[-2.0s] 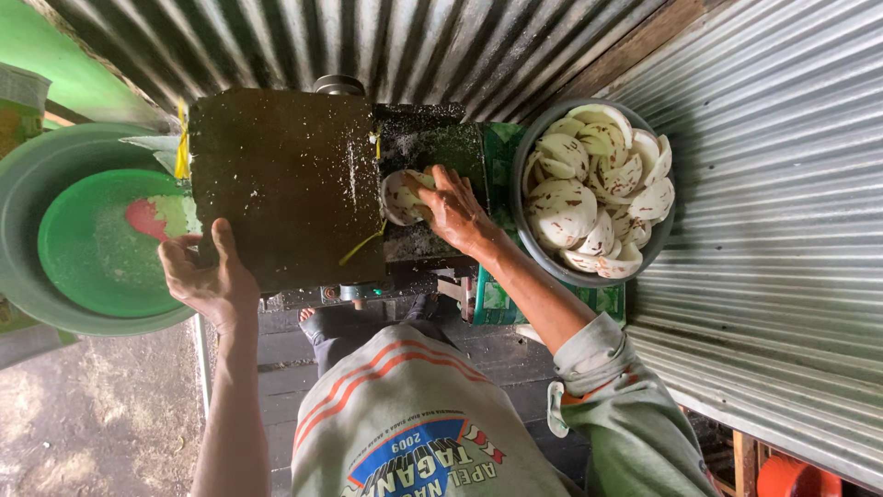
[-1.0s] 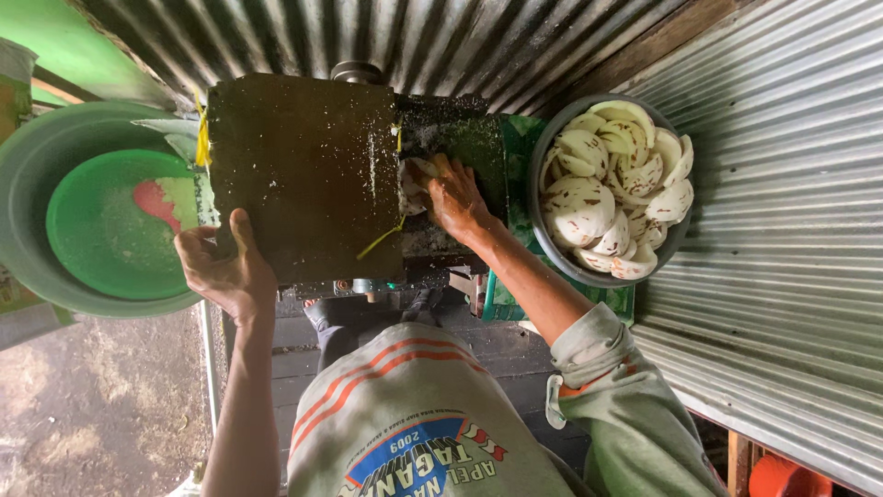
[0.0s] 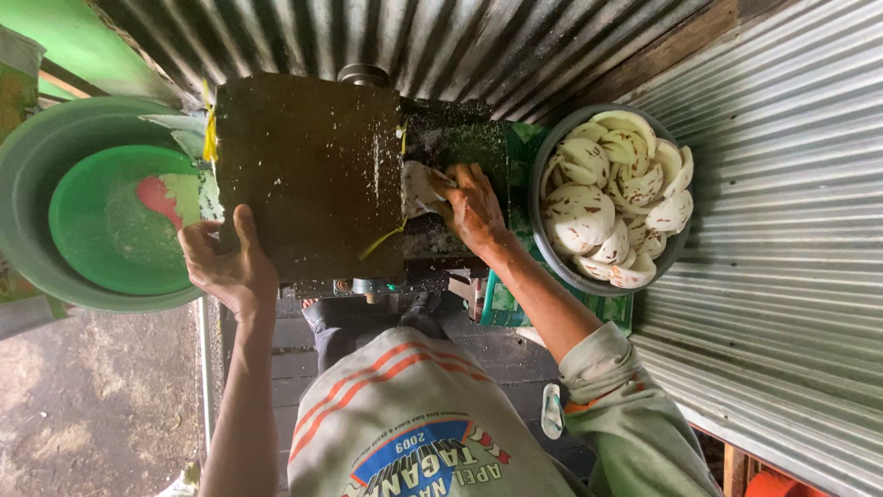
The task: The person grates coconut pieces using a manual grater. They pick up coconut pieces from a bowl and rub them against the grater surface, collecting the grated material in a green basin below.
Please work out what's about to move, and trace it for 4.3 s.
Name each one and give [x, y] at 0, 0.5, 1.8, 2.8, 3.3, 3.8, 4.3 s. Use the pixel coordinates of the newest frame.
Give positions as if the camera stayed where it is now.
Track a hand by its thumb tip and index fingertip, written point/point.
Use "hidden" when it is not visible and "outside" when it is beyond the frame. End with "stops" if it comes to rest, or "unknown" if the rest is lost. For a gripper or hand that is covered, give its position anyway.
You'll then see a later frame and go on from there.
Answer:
right hand: [437, 204]/[431, 180] [436, 193]/[426, 180] [444, 197]/[430, 181] [436, 189]/[428, 182] [430, 187]/[422, 179] stops

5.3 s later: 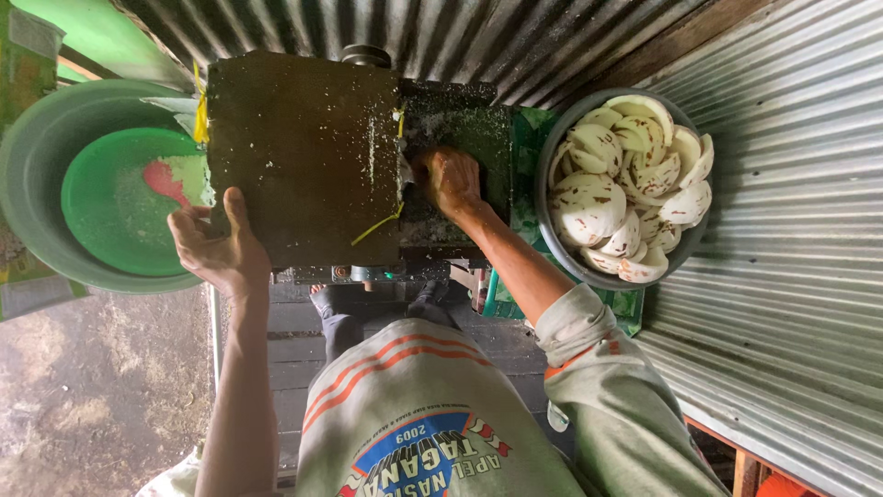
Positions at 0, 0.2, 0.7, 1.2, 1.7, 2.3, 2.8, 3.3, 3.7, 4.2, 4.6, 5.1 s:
white coconut piece: [407, 170] [407, 171] [566, 161] hidden hidden hidden hidden hidden hidden hidden hidden hidden
white coconut piece: [687, 204] [687, 204] [687, 204] [705, 200] [715, 202] [438, 177] [423, 163] [421, 167] [418, 170] [417, 176] stops
left hand: [231, 189]/[213, 224] [232, 193]/[217, 223] [215, 211]/[195, 219] [219, 208]/[210, 210] [211, 207]/[197, 219] [223, 192]/[207, 225] stops
right hand: [435, 161]/[443, 178] [433, 167]/[438, 178] [572, 175]/[592, 150] [683, 206]/[741, 200] [705, 236]/[750, 199] [457, 181]/[448, 152] [438, 181]/[441, 159] [453, 184]/[447, 164] [450, 185]/[450, 173] [448, 184]/[450, 182] [442, 179]/[445, 175] [439, 174]/[435, 163]

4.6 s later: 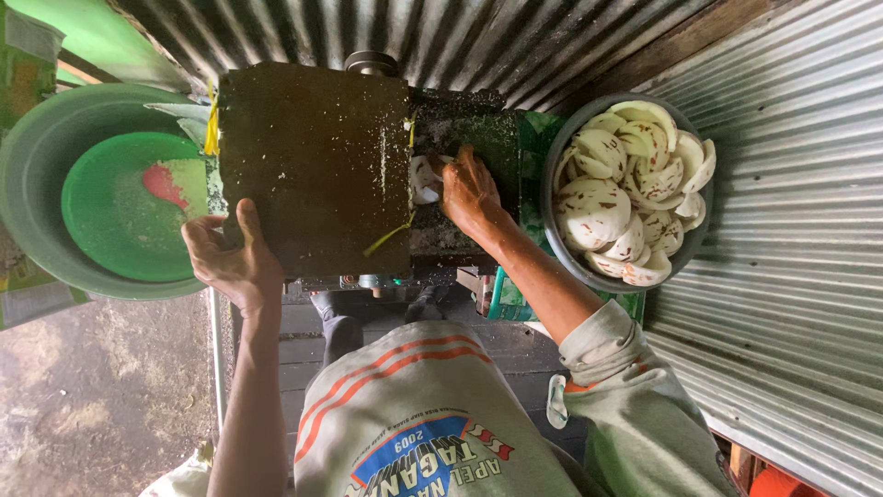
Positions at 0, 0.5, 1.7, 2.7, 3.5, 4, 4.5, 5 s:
right hand: [454, 184]/[456, 179] [450, 178]/[446, 168] [457, 185]/[448, 179] [452, 177]/[450, 177] [435, 180]/[422, 169] [434, 182]/[429, 174] [444, 186]/[426, 180] [437, 168]/[422, 173]

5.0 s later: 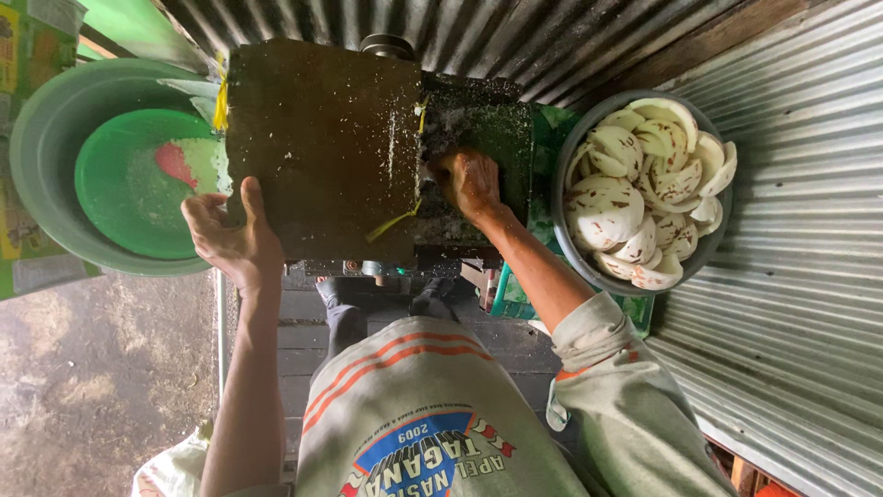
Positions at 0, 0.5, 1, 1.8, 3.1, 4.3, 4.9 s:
white coconut piece: [658, 275] [658, 275] [665, 281] [586, 207] [461, 176] [444, 180] [440, 179]
left hand: [251, 179]/[226, 209] [244, 191]/[223, 215] [235, 194]/[213, 216] [248, 191]/[232, 202] [257, 180]/[235, 208] stops
right hand: [450, 159]/[435, 164] [443, 158]/[442, 169] [659, 284]/[666, 274] [635, 223]/[640, 196] [478, 198]/[479, 156] [476, 195]/[472, 182] [472, 189]/[450, 157]

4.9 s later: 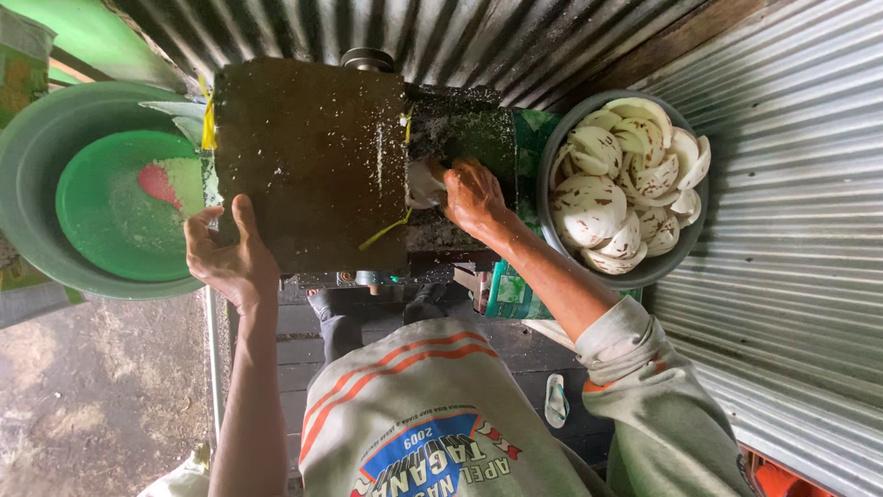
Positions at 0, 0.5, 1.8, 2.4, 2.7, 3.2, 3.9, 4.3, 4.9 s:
right hand: [457, 192]/[433, 161] [453, 188]/[446, 178] [450, 185]/[446, 188] [436, 177]/[444, 151] [438, 181]/[433, 168] [445, 177]/[435, 175] [440, 171]/[442, 182] [443, 168]/[439, 181] [431, 185]/[421, 180]

